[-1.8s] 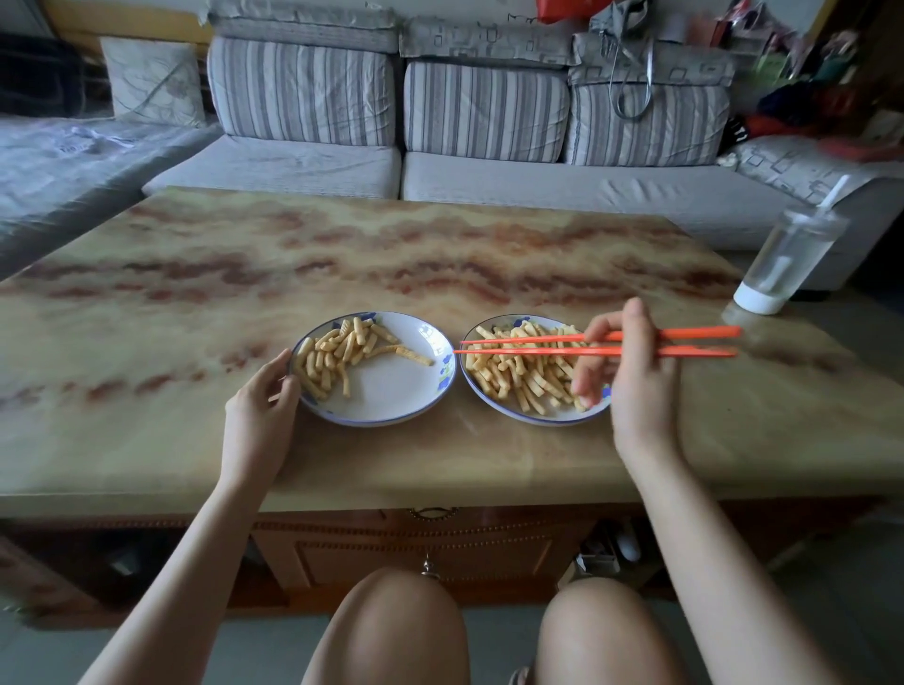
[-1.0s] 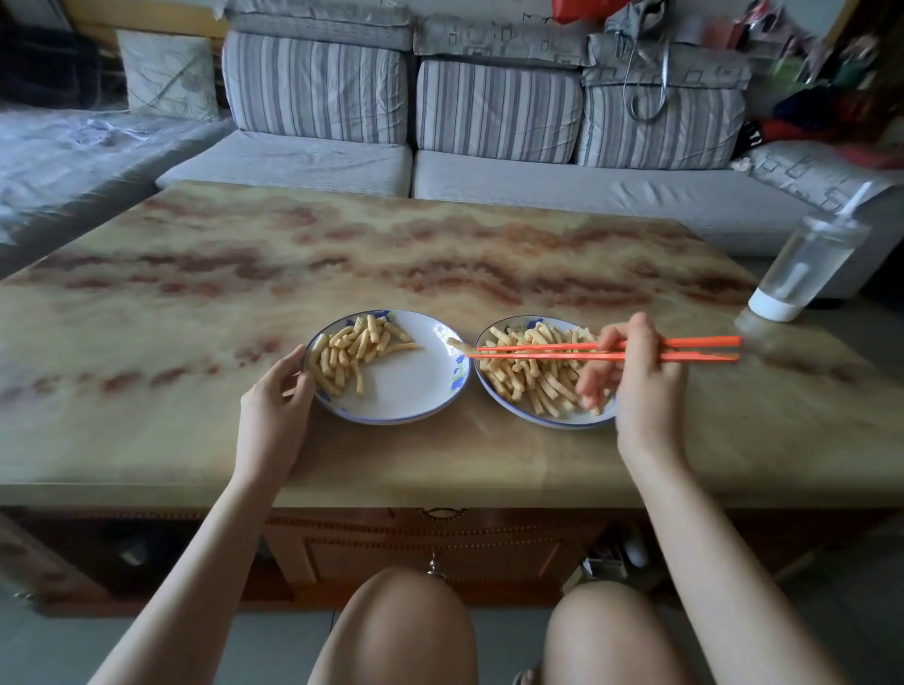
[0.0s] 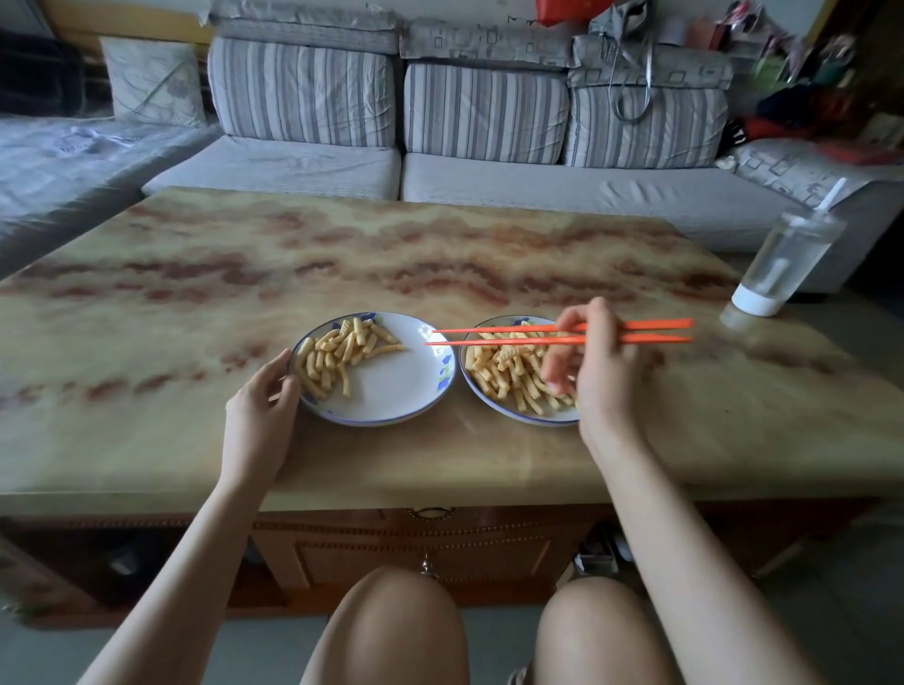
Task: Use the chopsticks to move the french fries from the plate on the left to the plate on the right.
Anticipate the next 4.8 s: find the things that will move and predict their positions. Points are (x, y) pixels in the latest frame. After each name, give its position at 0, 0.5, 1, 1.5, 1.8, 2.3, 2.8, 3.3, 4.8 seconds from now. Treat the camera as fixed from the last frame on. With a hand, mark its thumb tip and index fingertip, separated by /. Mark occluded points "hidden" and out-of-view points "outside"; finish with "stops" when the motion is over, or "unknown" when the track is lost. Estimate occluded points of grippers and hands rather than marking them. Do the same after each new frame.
orange chopsticks: (562, 335) (480, 329) (612, 339) (671, 372) (604, 337) (479, 340) (604, 342) (670, 388) (542, 327)
french fry: (388, 349) (381, 346) (464, 332) hidden hidden hidden hidden hidden hidden
french fry: hidden hidden (385, 351) (385, 351) (385, 351) (385, 349) (462, 335) hidden hidden
french fry: hidden hidden (386, 337) (386, 337) (386, 337) (386, 337) (386, 337) (386, 337) (417, 322)
right hand: (594, 303)/(559, 330) (505, 301)/(477, 330) (651, 314)/(621, 335) (709, 345)/(669, 367) (640, 303)/(601, 330) (505, 307)/(476, 339) (640, 311)/(603, 339) (698, 356)/(663, 386) (575, 301)/(543, 323)

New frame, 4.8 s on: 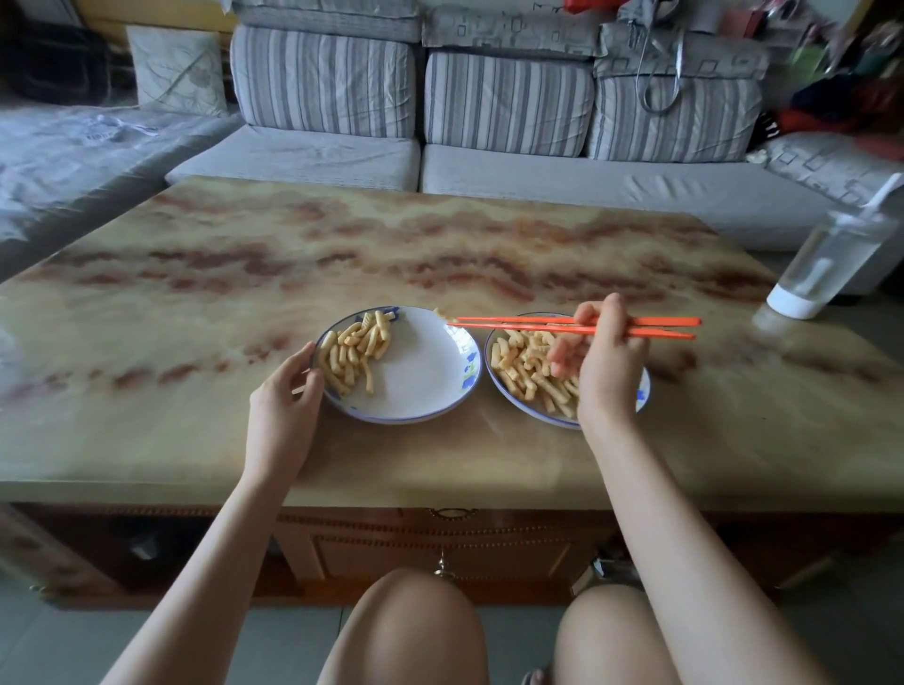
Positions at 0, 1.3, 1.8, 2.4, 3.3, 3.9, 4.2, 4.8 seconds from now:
orange chopsticks: (576, 326) (476, 356) (535, 358) (694, 380) (445, 356) (505, 374) (580, 366) (662, 358)
french fry: (369, 377) (367, 375) (402, 359) (532, 368) hidden hidden hidden hidden
french fry: hidden hidden hidden hidden (349, 377) (390, 381) (443, 361) (517, 342)
right hand: (612, 300)/(578, 323) (503, 314)/(475, 354) (566, 317)/(529, 358) (734, 345)/(689, 377) (469, 317)/(441, 357) (537, 333)/(502, 374) (618, 328)/(579, 368) (698, 327)/(651, 356)

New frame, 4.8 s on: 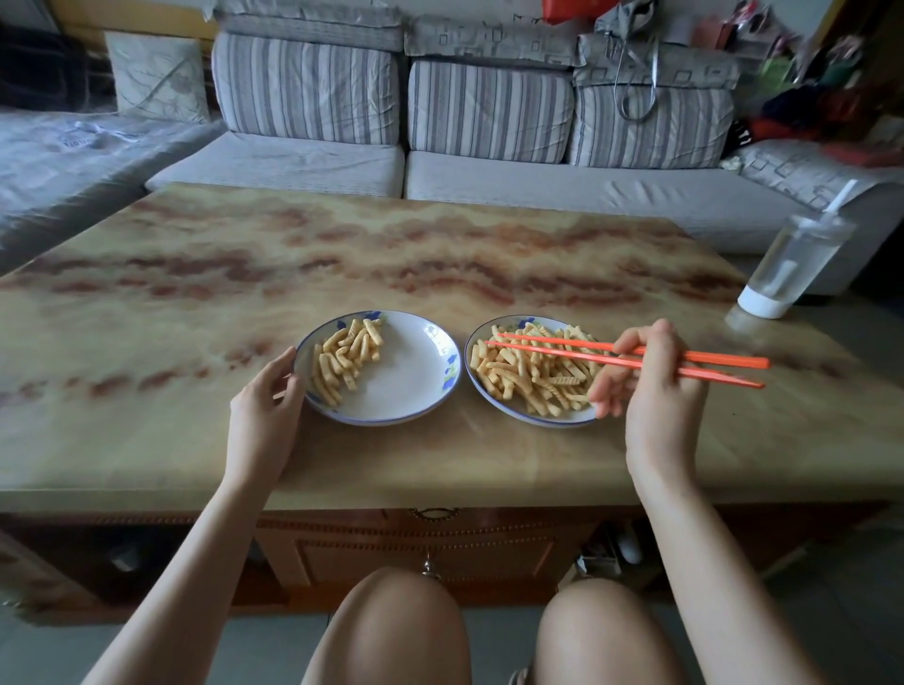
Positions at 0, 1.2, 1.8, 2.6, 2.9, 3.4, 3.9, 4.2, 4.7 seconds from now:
orange chopsticks: (630, 356) (583, 353) (655, 372) (489, 334) (513, 339) (665, 362) (665, 361) (536, 337) (488, 341)
french fry: hidden (448, 343) (524, 365) hidden hidden hidden hidden hidden hidden
french fry: hidden (400, 344) (400, 344) (397, 341) (409, 344) (518, 344) hidden hidden hidden
right hand: (662, 325)/(619, 354) (615, 317)/(577, 352) (680, 337)/(638, 372) (514, 300)/(484, 333) (537, 305)/(507, 340) (697, 330)/(656, 361) (700, 329)/(653, 359) (560, 305)/(526, 336) (511, 307)/(480, 344)

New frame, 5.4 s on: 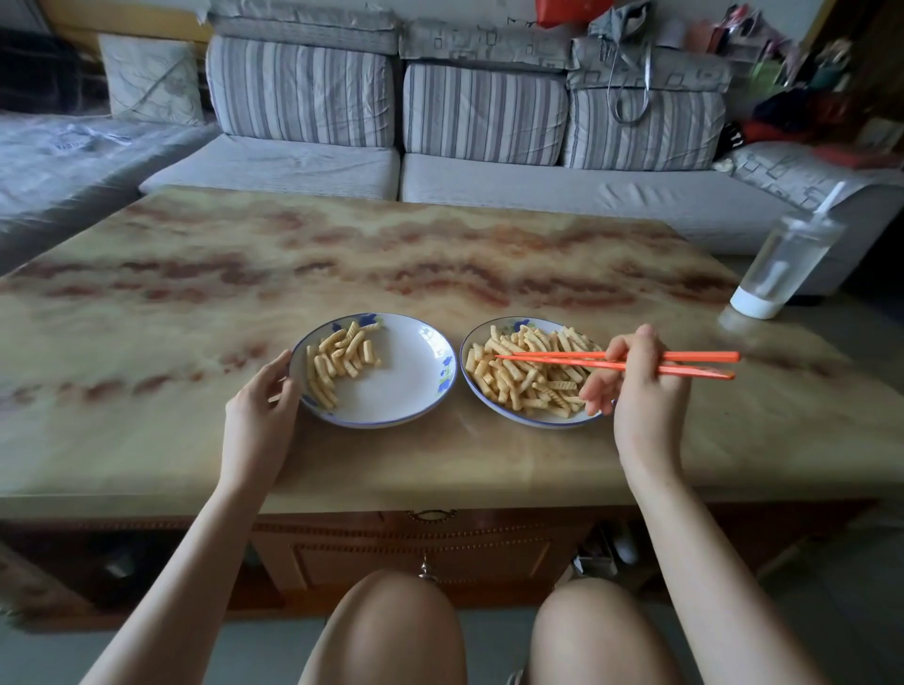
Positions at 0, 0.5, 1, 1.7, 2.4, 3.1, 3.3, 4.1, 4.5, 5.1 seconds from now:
orange chopsticks: (619, 362) (528, 335) (454, 347) (507, 358) (576, 339) (531, 344) (606, 347) (603, 340) (443, 354) (466, 361)
french fry: hidden hidden (364, 350) (400, 368) hidden hidden hidden hidden hidden hidden
french fry: hidden hidden hidden (390, 355) (390, 355) (421, 342) (480, 329) hidden hidden hidden
french fry: hidden hidden hidden hidden hidden hidden hidden hidden (347, 368) (365, 365)
right hand: (649, 328)/(611, 360) (547, 302)/(514, 335) (472, 311)/(446, 346) (529, 317)/(497, 359) (600, 304)/(562, 339) (557, 310)/(524, 346) (634, 314)/(594, 345) (630, 305)/(591, 339) (460, 319)/(435, 358) (490, 323)/(460, 365)

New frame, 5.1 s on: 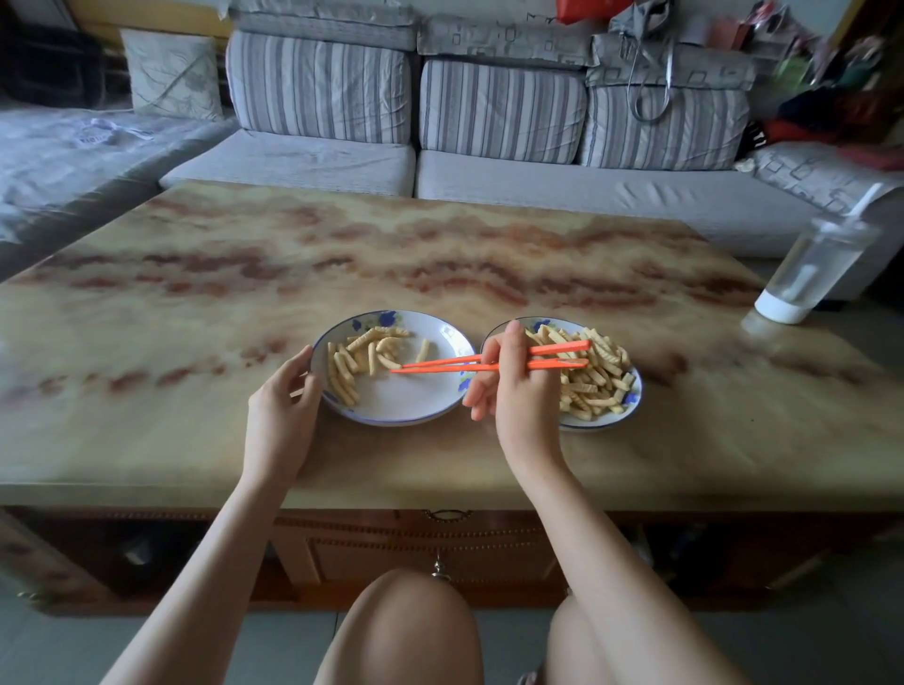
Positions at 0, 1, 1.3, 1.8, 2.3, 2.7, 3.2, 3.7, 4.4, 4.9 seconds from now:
orange chopsticks: (490, 362) (684, 366) (590, 348) (533, 364) (688, 359) (679, 368) (517, 347) (477, 348) (678, 354) (690, 359)
french fry: (388, 363) (543, 344) hidden hidden hidden hidden hidden hidden hidden hidden
french fry: (424, 350) (424, 350) (424, 350) (432, 360) (550, 329) (553, 331) hidden hidden hidden hidden
french fry: hidden hidden hidden hidden hidden hidden (388, 346) (388, 350) (528, 331) hidden
right hand: (516, 323)/(484, 365) (716, 331)/(668, 363) (614, 312)/(576, 348) (555, 326)/(523, 367) (722, 325)/(673, 357) (708, 334)/(664, 365) (536, 309)/(506, 350) (501, 309)/(472, 349) (711, 317)/(663, 351) (725, 327)/(675, 358)

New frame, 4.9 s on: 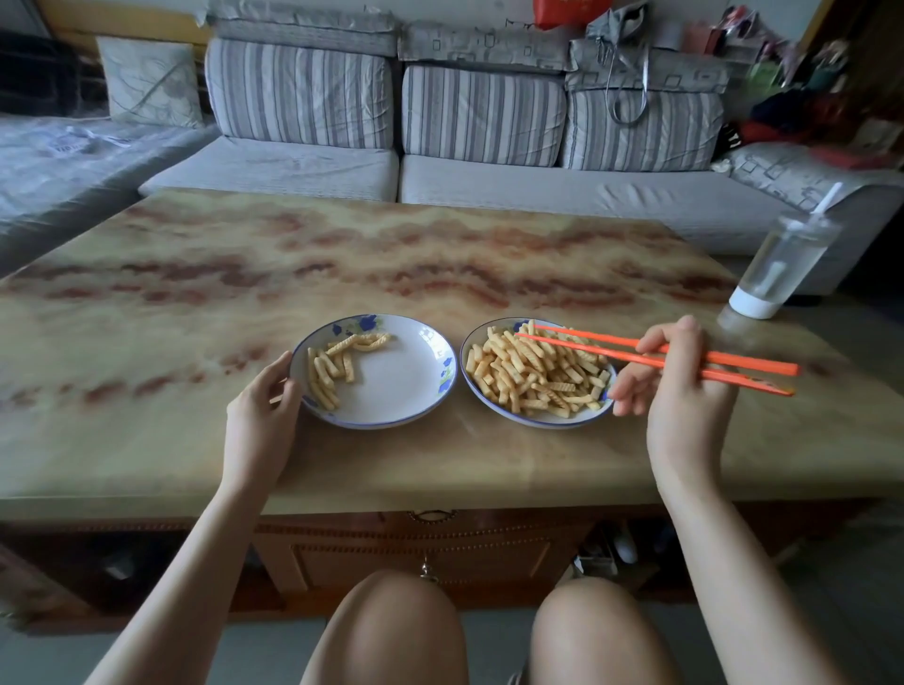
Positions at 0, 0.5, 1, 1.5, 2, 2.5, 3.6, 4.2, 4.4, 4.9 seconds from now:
orange chopsticks: (657, 354) (472, 324) (447, 321) (526, 330) (650, 356) (608, 322) (469, 327) (632, 330) (677, 347) (600, 332)
french fry: hidden hidden (360, 340) (407, 332) (511, 341) hidden hidden hidden hidden hidden
french fry: hidden hidden hidden (377, 336) (377, 336) (377, 336) (382, 351) (489, 322) (524, 332) hidden
right hand: (688, 322)/(642, 354) (495, 287)/(468, 325) (466, 286)/(443, 325) (557, 296)/(523, 330) (679, 321)/(638, 355) (633, 287)/(591, 323) (493, 287)/(467, 330) (666, 294)/(626, 328) (709, 314)/(665, 347) (628, 299)/(588, 331)

